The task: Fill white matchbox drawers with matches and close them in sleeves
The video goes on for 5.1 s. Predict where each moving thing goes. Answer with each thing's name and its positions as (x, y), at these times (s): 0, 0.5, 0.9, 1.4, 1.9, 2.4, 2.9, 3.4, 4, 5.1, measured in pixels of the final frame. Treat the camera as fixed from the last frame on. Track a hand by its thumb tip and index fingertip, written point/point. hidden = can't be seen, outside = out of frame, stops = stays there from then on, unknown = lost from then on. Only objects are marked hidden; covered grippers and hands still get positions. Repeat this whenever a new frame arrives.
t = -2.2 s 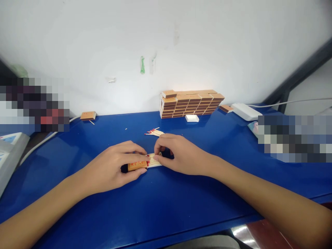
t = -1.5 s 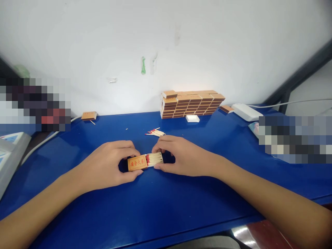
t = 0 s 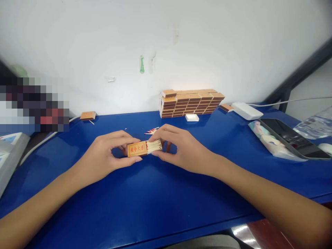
orange matchbox sleeve with red lettering: (137, 149) (136, 141) (137, 145) (136, 142) (159, 98) (168, 87) stops
white matchbox drawer full of matches: (154, 146) (148, 137) hidden hidden hidden hidden hidden hidden hidden hidden
left hand: (141, 158)/(142, 145) (143, 148)/(140, 135) (144, 152)/(144, 139) (138, 148)/(142, 132) (166, 102)/(163, 95) (171, 90)/(171, 85) (166, 89)/(168, 85) (174, 100)/(162, 86) (176, 102)/(163, 98) (177, 98)/(170, 93)
right hand: (155, 153)/(149, 146) (145, 153)/(150, 123) (140, 176)/(138, 131) (155, 146)/(149, 141) (160, 145)/(156, 147) (162, 142)/(159, 145) (162, 143)/(160, 147) (163, 141)/(161, 146) (165, 138)/(164, 144) (220, 83)/(212, 93)

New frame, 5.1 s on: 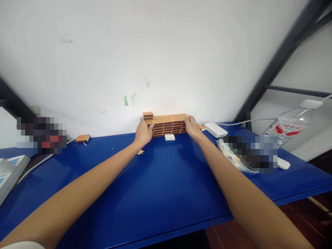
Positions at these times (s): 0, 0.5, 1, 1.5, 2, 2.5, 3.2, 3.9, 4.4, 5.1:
white matchbox drawer: (170, 138) (170, 138) (170, 138) (170, 138) (132, 174) stops
small bunch of red-tipped matches: hidden hidden hidden hidden hidden hidden hidden (134, 160) (134, 161) (130, 170)
right hand: (185, 113)/(183, 119) (189, 116)/(189, 119) (191, 116)/(192, 117) (172, 140)/(171, 142) (129, 170)/(131, 172) (139, 154)/(141, 156) (141, 157)/(143, 160) (134, 161)/(137, 163) (137, 159)/(140, 162) (135, 168)/(137, 171)

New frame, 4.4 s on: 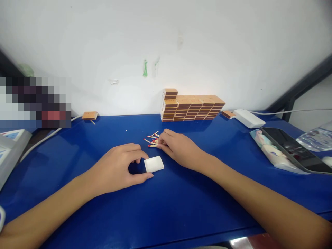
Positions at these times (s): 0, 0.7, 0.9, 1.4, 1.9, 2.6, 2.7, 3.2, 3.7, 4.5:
small bunch of red-tipped matches: (154, 146) (154, 159) (154, 165) (155, 168) (156, 167) (153, 162) (154, 163) hidden hidden hidden
small bunch of red-tipped matches: hidden hidden hidden hidden (157, 146) (153, 155) (153, 157) (155, 164) hidden hidden
left hand: (150, 173)/(148, 164) (148, 170)/(148, 161) (149, 170)/(148, 161) (149, 170)/(149, 162) (150, 170)/(150, 161) (148, 163)/(148, 157) (149, 164)/(149, 158) (151, 170)/(152, 161) stops
right hand: (158, 145)/(162, 148) (160, 156)/(163, 160) (159, 160)/(161, 164) (162, 146)/(165, 149) (161, 146)/(165, 149) (160, 152)/(162, 157) (159, 155)/(160, 158) (161, 144)/(161, 146) (163, 144)/(165, 147) (166, 144)/(168, 147)

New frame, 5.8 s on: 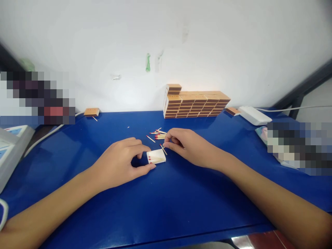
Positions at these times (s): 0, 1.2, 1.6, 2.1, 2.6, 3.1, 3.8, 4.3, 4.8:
white matchbox drawer: (156, 156) (159, 163) (157, 159) stops
red-tipped match: (163, 149) (163, 149) (163, 148) (164, 149) (158, 161) (158, 159) (157, 158) hidden hidden
small bunch of red-tipped matches: hidden hidden hidden hidden hidden (162, 138) (157, 153) (156, 157) (157, 158)
right hand: (164, 144)/(167, 148) (166, 148)/(169, 150) (166, 146)/(169, 149) (165, 148)/(169, 150) (160, 155)/(163, 158) (165, 140)/(164, 140) (161, 151)/(164, 153) (163, 155)/(165, 158) (167, 140)/(162, 137)

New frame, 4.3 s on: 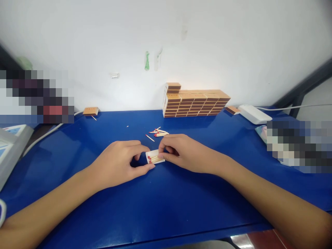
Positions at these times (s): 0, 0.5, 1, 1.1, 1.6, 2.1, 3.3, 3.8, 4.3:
red-tipped match: hidden hidden (163, 139) (163, 142) (163, 142) (154, 159) hidden hidden hidden
red-tipped match: hidden hidden hidden (163, 139) (163, 139) (163, 139) (160, 137) (154, 150) hidden
right hand: (161, 154)/(164, 158) (166, 139)/(161, 136) (165, 139)/(168, 142) (166, 141)/(168, 144) (166, 142)/(169, 144) (159, 157)/(161, 159) (165, 137)/(166, 138) (159, 148)/(162, 151) (164, 136)/(165, 135)

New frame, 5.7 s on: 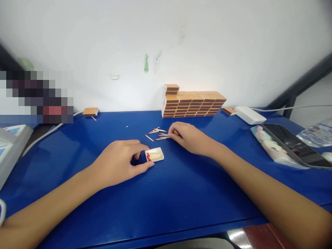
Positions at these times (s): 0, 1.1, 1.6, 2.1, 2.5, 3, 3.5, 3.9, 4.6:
red-tipped match: (164, 135) (164, 134) (165, 135) (164, 134) (155, 149) hidden hidden hidden hidden
pair of red-tipped matches: (162, 138) (162, 138) (162, 138) (162, 138) (162, 138) (162, 138) (161, 139) (160, 140) (153, 153)
right hand: (169, 134)/(171, 137) (170, 134)/(170, 136) (171, 133)/(171, 136) (172, 131)/(173, 134) (163, 146)/(165, 149) (171, 137)/(172, 138) (167, 136)/(169, 138) (164, 139)/(167, 141) (159, 150)/(160, 153)

